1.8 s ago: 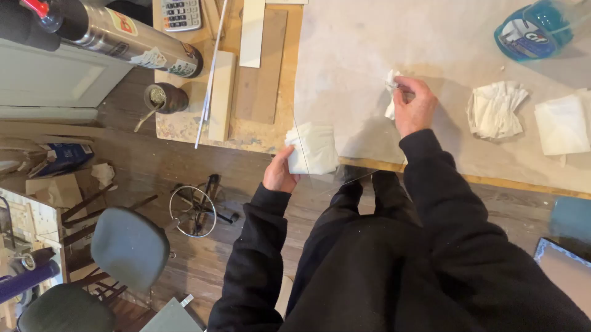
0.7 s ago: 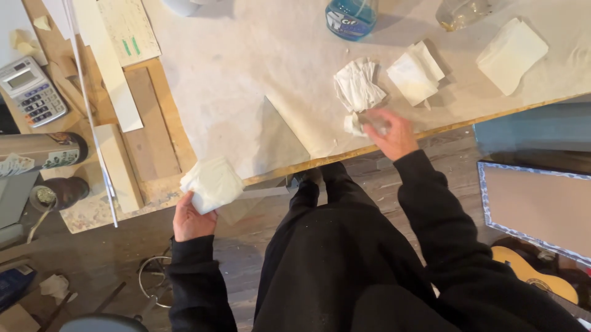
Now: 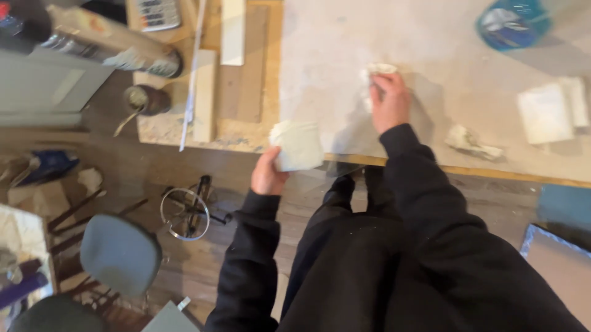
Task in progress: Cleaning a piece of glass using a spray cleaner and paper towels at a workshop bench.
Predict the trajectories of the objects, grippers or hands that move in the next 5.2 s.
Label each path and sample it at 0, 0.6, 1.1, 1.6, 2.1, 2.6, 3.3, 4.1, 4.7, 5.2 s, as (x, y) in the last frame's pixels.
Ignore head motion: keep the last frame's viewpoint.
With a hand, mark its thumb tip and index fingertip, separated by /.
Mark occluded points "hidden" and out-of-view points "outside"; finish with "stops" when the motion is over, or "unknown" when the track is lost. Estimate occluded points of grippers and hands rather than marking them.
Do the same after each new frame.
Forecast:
large wrinkled paper towel: (377, 81) (360, 101) (381, 115) (392, 140) (395, 145) (397, 139) (312, 138) (362, 116) (461, 84) (461, 84)
flat folded paper towel: (552, 111) (552, 111) (552, 111) (552, 111) (552, 111) (552, 111) (552, 111) (552, 111) (552, 111) (471, 100)
left hand: (279, 146)/(281, 141) (280, 145)/(290, 137) (282, 150)/(295, 137) (283, 147)/(296, 135) (283, 147)/(296, 136) (282, 149)/(295, 136) (276, 152)/(289, 142) (272, 149)/(285, 138) (270, 149)/(284, 135) (271, 153)/(283, 142)
right hand: (370, 91)/(369, 80) (360, 107)/(358, 96) (380, 129)/(376, 118) (393, 149)/(389, 139) (401, 151)/(394, 138) (400, 147)/(396, 134) (335, 148)/(325, 137) (375, 122)/(373, 106) outside (470, 108)/(477, 102)

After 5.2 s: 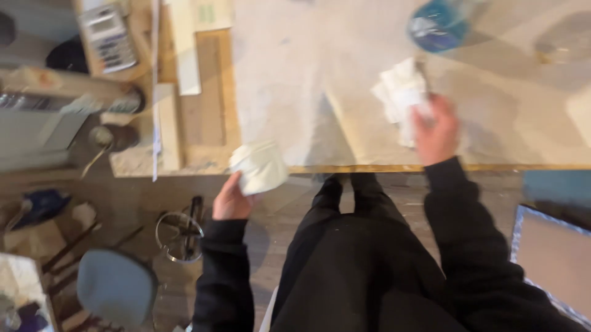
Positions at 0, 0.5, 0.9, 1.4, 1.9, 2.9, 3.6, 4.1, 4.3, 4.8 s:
flat folded paper towel: (413, 100) (324, 100) (303, 114) (295, 130) (294, 159) (279, 195) (335, 139) (285, 185) (321, 159) (284, 201)
left hand: (234, 174)/(246, 161) (246, 171)/(252, 158) (239, 172)/(248, 160) (238, 172)/(251, 155) (234, 175)/(246, 161) (238, 174)/(249, 157) (242, 174)/(253, 156) (246, 174)/(257, 157) (245, 176)/(255, 158) (239, 175)/(250, 157)
right hand: (415, 106)/(420, 99) (321, 105)/(316, 94) (306, 118)/(296, 108) (306, 135)/(295, 119) (305, 167)/(295, 154) (302, 202)/(296, 193) (340, 147)/(333, 145) (301, 178)/(292, 178) (318, 171)/(315, 169) (286, 201)/(282, 198)

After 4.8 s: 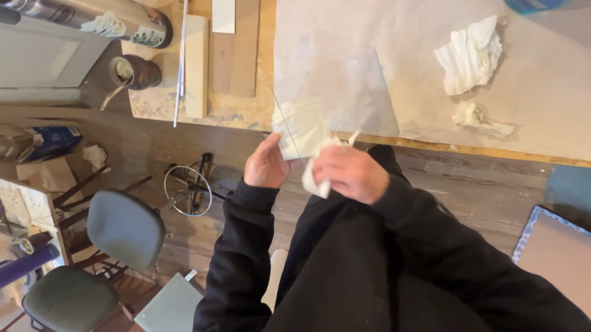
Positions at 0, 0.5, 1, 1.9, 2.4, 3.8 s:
clear glass pane: (334, 111) (341, 113) (334, 101) (336, 112) (332, 107) (330, 95)
folded paper towel pad: (300, 129) (308, 129) (301, 127) (302, 132) (302, 129) (280, 106)
flat folded paper towel: (322, 169) (364, 135) (316, 166) (298, 88) (354, 66) outside
left hand: (275, 136)/(288, 119) (281, 137)/(292, 120) (272, 132)/(286, 116) (280, 133)/(292, 121) (277, 132)/(291, 121) (277, 112)/(275, 96)
right hand: (324, 170)/(320, 166) (363, 142)/(358, 141) (334, 156)/(326, 152) (322, 90)/(317, 77) (347, 78)/(346, 65) outside

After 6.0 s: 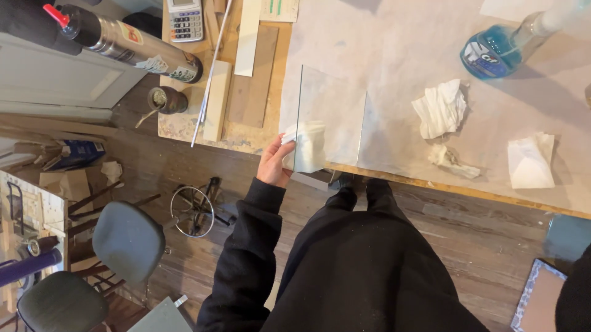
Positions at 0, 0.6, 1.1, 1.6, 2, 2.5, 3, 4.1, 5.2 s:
clear glass pane: (330, 124) (320, 125) (315, 124) (315, 131) (316, 124) (313, 126) (309, 123) (314, 127) (320, 132)
folded paper towel pad: (306, 146) (297, 145) (291, 142) (285, 148) (290, 150) (288, 154) (286, 149) (297, 153) (299, 161)
small twisted paper towel wad: (452, 160) (452, 160) (452, 160) (452, 160) (452, 160) (431, 157) (353, 90) (254, 170) (303, 116)
clear spray bottle: (587, 95) (447, 161) (438, 192) (575, 168) (577, 113) (536, 103) stops
left hand: (291, 143)/(290, 133) (286, 148)/(284, 140) (277, 147)/(284, 139) (267, 145)/(279, 136) (273, 146)/(286, 138) (273, 143)/(278, 138) (270, 141)/(275, 140) (271, 159)/(285, 151) (278, 151)/(288, 146)

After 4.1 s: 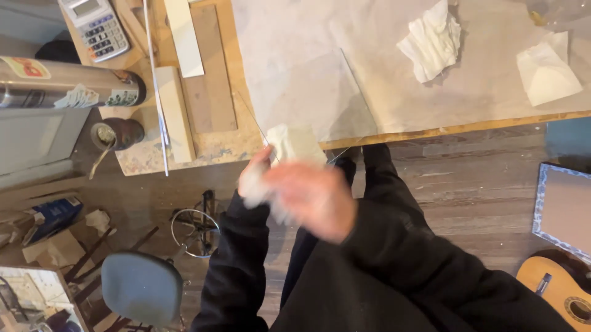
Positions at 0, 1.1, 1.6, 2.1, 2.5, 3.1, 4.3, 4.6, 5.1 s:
folded paper towel pad: (295, 147) (299, 155) (297, 149) (295, 160) (291, 154) (298, 151) (297, 150) (300, 140) (299, 152)
small twisted paper towel wad: (261, 192) (294, 106) (332, 65) (307, 131) (473, 80) stops
large wrinkled paper towel: (430, 41) (430, 41) (430, 41) (430, 41) (430, 41) (347, 60) (362, 80) (261, 171) (373, 103)
left hand: (268, 163)/(280, 149) (272, 151)/(282, 141) (273, 146)/(285, 138) (271, 145)/(285, 140) (262, 146)/(277, 140) (271, 145)/(281, 138) stops
right hand: (286, 188)/(274, 182) (301, 102)/(293, 90) (338, 69)/(334, 54) (313, 146)/(306, 125) (450, 90)/(471, 58) (344, 67)/(343, 55) (365, 89)/(359, 79) (283, 162)/(266, 153) (382, 106)/(372, 103)

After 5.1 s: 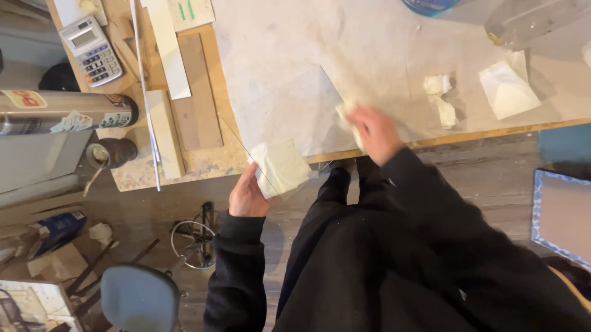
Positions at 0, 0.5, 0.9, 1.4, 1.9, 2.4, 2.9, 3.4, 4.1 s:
large wrinkled paper towel: (349, 120) (346, 127) (325, 129) (243, 199) (390, 164) (276, 103) (346, 103) (321, 78) (294, 87)
right hand: (360, 122)/(350, 119) (351, 135)/(343, 126) (329, 141)/(320, 126) (271, 194)/(254, 187) (403, 156)/(392, 157) (285, 115)/(273, 99) (360, 90)/(348, 84) (326, 88)/(331, 77) (303, 101)/(292, 84)

